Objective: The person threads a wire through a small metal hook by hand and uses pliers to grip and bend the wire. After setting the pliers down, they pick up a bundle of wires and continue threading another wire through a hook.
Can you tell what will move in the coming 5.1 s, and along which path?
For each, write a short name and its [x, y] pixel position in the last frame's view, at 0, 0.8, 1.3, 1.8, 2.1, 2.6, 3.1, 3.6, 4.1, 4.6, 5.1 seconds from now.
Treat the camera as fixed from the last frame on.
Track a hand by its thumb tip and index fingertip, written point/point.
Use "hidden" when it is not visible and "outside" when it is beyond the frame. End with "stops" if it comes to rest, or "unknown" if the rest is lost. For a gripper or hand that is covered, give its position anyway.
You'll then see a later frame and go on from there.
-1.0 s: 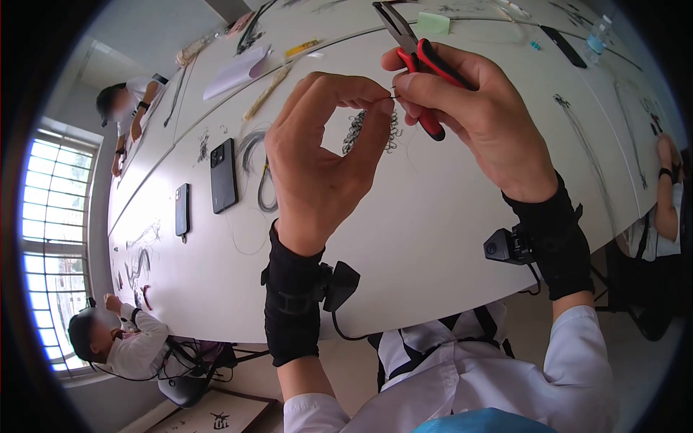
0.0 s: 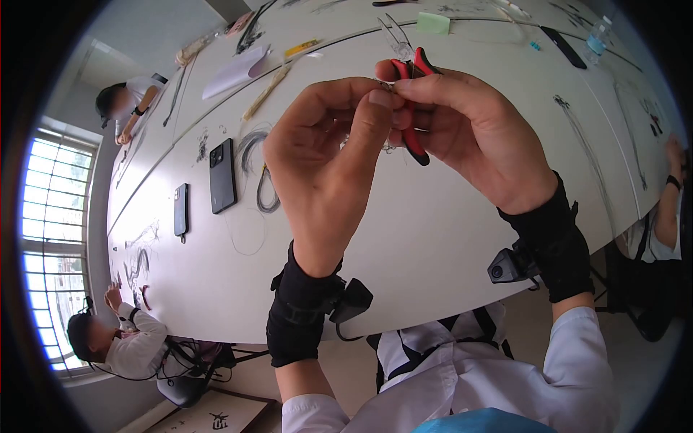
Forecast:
red and black pliers: [410, 68] [407, 66] [409, 66] [407, 68] [409, 68] [401, 75] [398, 78] [395, 89] [399, 77] [437, 46] [426, 57]
small metal hook: [390, 87] [381, 86] [381, 83] [383, 85] [382, 86] [380, 91] [380, 98] [384, 107] [380, 101] [390, 75] [380, 82]
left hand: [384, 97]/[383, 89] [377, 94]/[379, 89] [375, 91]/[378, 86] [374, 93]/[381, 90] [361, 96]/[374, 83] [356, 84]/[359, 68] [364, 100]/[367, 76] [364, 120]/[372, 104] [334, 88]/[328, 77] [372, 94]/[377, 87] [368, 95]/[377, 94]
right hand: [415, 78]/[383, 83] [407, 85]/[373, 79] [413, 82]/[376, 77] [407, 85]/[377, 85] [412, 76]/[381, 82] [410, 82]/[378, 91] [411, 88]/[385, 103] [410, 100]/[381, 113] [410, 88]/[375, 98] [414, 73]/[399, 49] [397, 88]/[393, 53]

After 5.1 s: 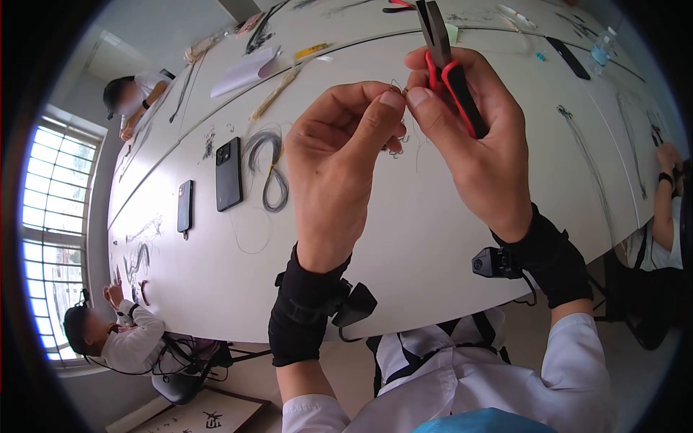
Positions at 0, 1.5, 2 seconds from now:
thin wire strand: [405, 106] [397, 94] [394, 97]
left hand: [387, 100]/[395, 99] [372, 91]/[393, 92] [403, 107]/[394, 91]
right hand: [415, 95]/[412, 61] [434, 89]/[400, 68] [421, 87]/[405, 64]

